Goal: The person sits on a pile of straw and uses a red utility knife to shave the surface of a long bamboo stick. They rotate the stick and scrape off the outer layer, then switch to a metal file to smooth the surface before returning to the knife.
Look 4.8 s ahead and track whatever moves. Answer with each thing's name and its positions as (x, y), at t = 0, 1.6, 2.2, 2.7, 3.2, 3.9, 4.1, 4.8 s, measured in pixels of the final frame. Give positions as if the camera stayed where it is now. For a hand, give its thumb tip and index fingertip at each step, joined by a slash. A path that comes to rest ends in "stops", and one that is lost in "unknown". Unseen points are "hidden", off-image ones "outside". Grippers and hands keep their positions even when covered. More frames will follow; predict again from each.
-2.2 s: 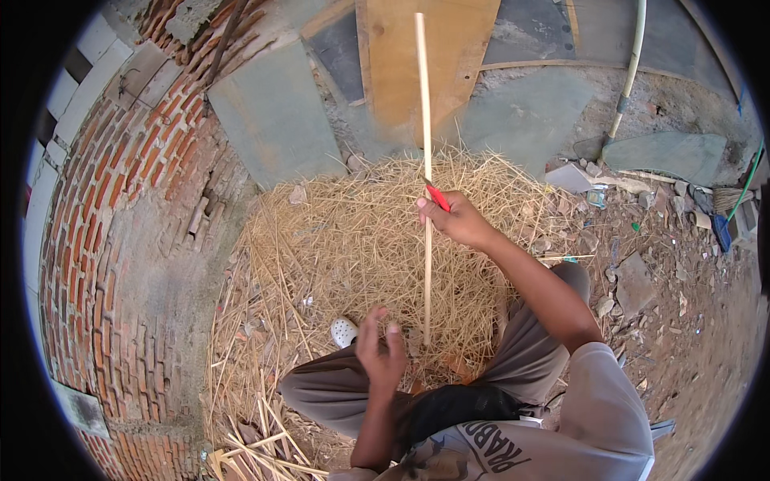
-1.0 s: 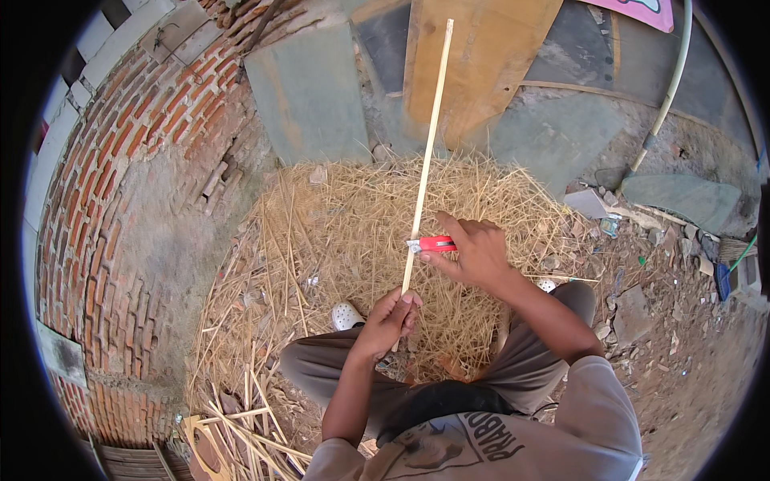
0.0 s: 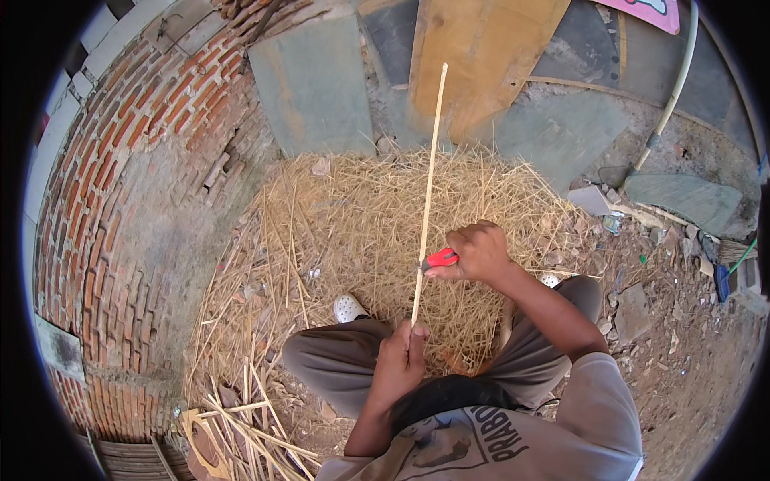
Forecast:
long thin bamboo stick: (427, 204) (436, 248) (408, 244) (409, 244) (415, 248) (429, 257) (411, 252) (414, 257)
red utility knife: (442, 259) (455, 229) (426, 267) (419, 301) (436, 254) (453, 224) (421, 298) (428, 276)
left hand: (421, 330)/(423, 336) (413, 371)/(417, 375) (398, 353)/(399, 354) (398, 364)/(398, 362) (404, 366)/(406, 365) (406, 374)/(407, 376) (400, 357)/(406, 361) (403, 359)/(402, 359)
right hand: (426, 277)/(464, 254) (426, 252)/(463, 248) (407, 295)/(441, 278) (406, 308)/(440, 289) (414, 277)/(450, 266) (427, 245)/(459, 245) (407, 312)/(437, 290) (412, 294)/(445, 281)

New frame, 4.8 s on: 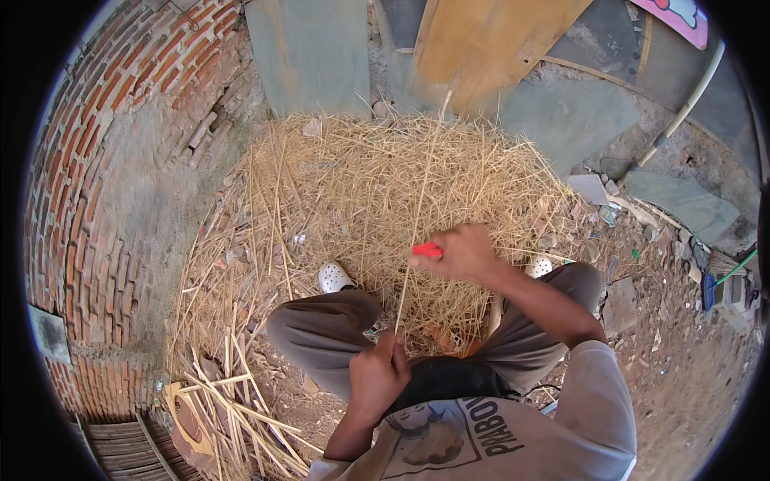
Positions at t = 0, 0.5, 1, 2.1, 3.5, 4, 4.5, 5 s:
long thin bamboo stick: (416, 228) (412, 219) (424, 232) (459, 287) (417, 228) (431, 251) (451, 273) (402, 280)
red utility knife: (428, 250) (431, 240) (451, 204) (530, 141) (432, 254) (461, 202) (511, 159) (475, 206)
left hand: (399, 341)/(398, 340) (402, 340)/(398, 336) (400, 362)/(400, 361) (374, 426)/(377, 417) (390, 316)/(391, 342) (391, 354)/(388, 379) (384, 393)/(377, 414) (362, 402)/(358, 424)
right hand: (410, 268)/(446, 256) (416, 256)/(450, 240) (431, 217)/(464, 212) (520, 136)/(539, 158) (418, 256)/(450, 243) (443, 213)/(476, 212) (489, 160)/(512, 172) (554, 127)/(558, 155)

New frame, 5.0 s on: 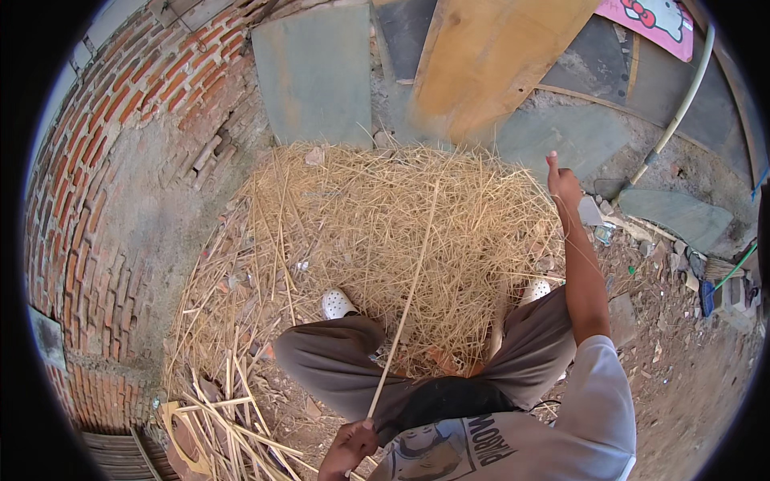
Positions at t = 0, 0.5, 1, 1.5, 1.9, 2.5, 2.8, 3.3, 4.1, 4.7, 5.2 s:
long thin bamboo stick: (409, 303) (419, 246) (427, 266) (425, 274) (437, 276) (425, 259) (430, 258) (428, 269) (444, 281) (441, 304) (411, 286)
red utility knife: (477, 233) (434, 288) (444, 265) (445, 256) (462, 232) (436, 295) (441, 296) (445, 273) (485, 201) (499, 178) (483, 190)
left hand: (372, 419)/(368, 441) (416, 354)/(411, 330) (408, 379)/(405, 351) (407, 377)/(406, 347) (406, 399)/(413, 371) (406, 384)/(405, 357) (407, 389)/(407, 362) (408, 391)/(405, 363) (402, 419)/(404, 393) (389, 439)/(394, 424) (380, 414)/(378, 389)
right hand: (549, 154)/(554, 181) (421, 304)/(450, 282) (423, 290)/(458, 275) (425, 277)/(455, 265) (445, 234)/(473, 234) (421, 307)/(454, 287) (426, 305)/(460, 286) (427, 295)/(459, 276) (461, 213)/(494, 211) (482, 181)/(508, 184) (469, 188)/(492, 205)

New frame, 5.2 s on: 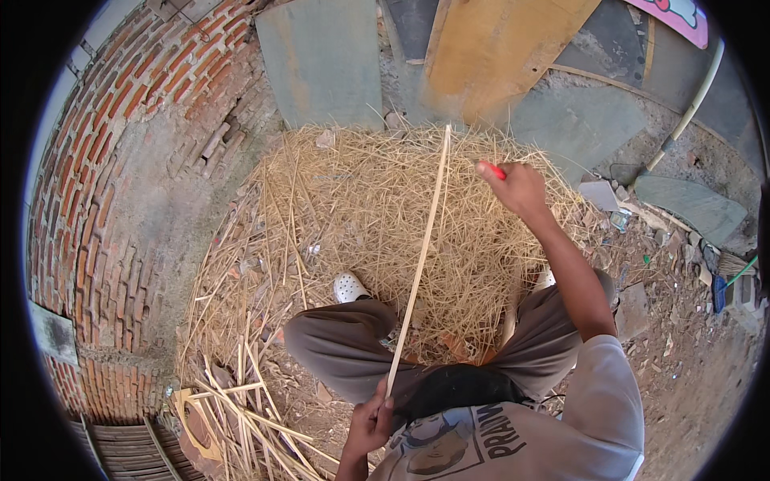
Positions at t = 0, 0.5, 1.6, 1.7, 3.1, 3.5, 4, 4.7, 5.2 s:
long thin bamboo stick: (420, 271) (435, 246) (361, 253) (362, 247) (426, 255) (435, 256) (424, 255) (429, 254) (433, 270)
red utility knife: (494, 171) (473, 203) (467, 204) (454, 219) (447, 239) (459, 219) (442, 256) (455, 226) (471, 205)
left hand: (388, 404)/(386, 379) (392, 393)/(392, 367) (362, 392)/(353, 367) (369, 380)/(361, 355) (400, 368)/(405, 342) (400, 377)/(406, 350) (397, 379)/(401, 351) (406, 382)/(406, 354) (406, 409)/(405, 382)
right hand: (480, 168)/(504, 186) (456, 214)/(482, 209) (466, 188)/(486, 197) (441, 224)/(465, 224) (425, 262)/(454, 251) (433, 246)/(463, 240) (423, 275)/(452, 266) (439, 242)/(474, 229) (455, 212)/(487, 207)

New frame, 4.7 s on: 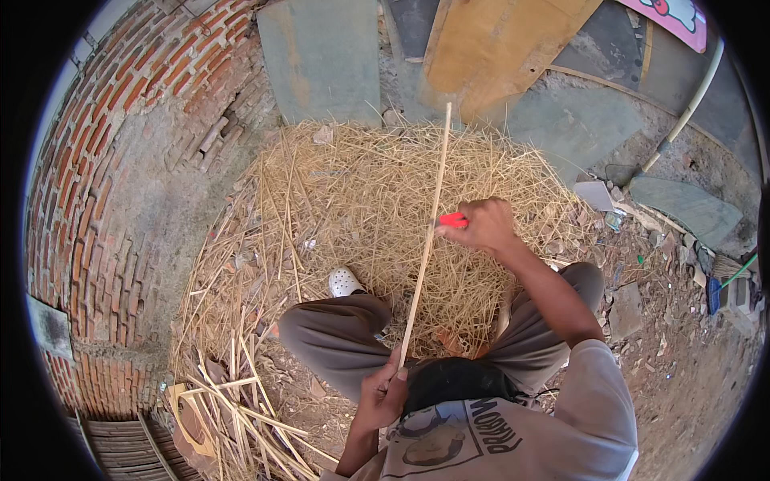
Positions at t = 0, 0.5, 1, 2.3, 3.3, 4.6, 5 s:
long thin bamboo stick: (427, 247) (431, 262) (449, 286) (436, 258) (454, 288) (406, 238) (419, 202)
red utility knife: (452, 220) (469, 200) (499, 168) (480, 191) (516, 157) (447, 240) (447, 223)
left hand: (402, 373)/(403, 345) (402, 401)/(401, 373) (401, 427)/(401, 401) (391, 397)/(391, 375) (383, 429)/(388, 407) (367, 249)/(366, 246) (391, 293)/(399, 291)
right hand: (437, 235)/(471, 224) (453, 206)/(484, 202) (478, 172)/(506, 176) (463, 201)/(488, 196) (523, 147)/(537, 155) (461, 235)/(450, 230) (434, 239)/(459, 224)

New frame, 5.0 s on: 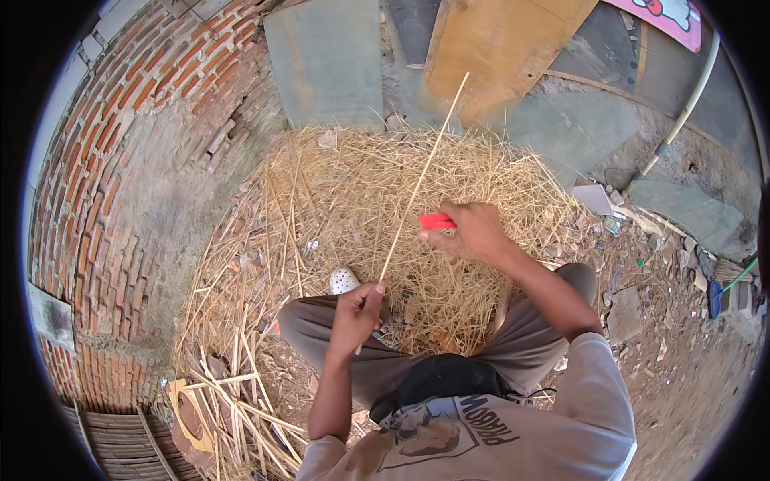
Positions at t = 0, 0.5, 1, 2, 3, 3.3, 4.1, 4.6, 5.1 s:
long thin bamboo stick: (410, 202) (420, 214) (420, 236) (397, 235) (407, 257) (404, 248) (408, 258) (410, 273) (433, 284)
red utility knife: (437, 221) (431, 231) (443, 211) (413, 285) (423, 277) (414, 294) (433, 240) (442, 223) (479, 171)
left hand: (383, 288)/(391, 287) (392, 317)/(394, 310) (389, 352)/(389, 345) (384, 317)/(397, 332) (380, 343)/(389, 360) (381, 332)/(390, 347) (385, 337)/(395, 354) (375, 383)/(382, 403) (382, 406)/(388, 424)
right hand: (424, 236)/(449, 223) (417, 238)/(453, 230) (430, 218)/(465, 213) (402, 301)/(431, 279) (407, 281)/(435, 267) (401, 303)/(431, 286) (413, 255)/(444, 248) (423, 236)/(456, 230) (460, 175)/(486, 180)

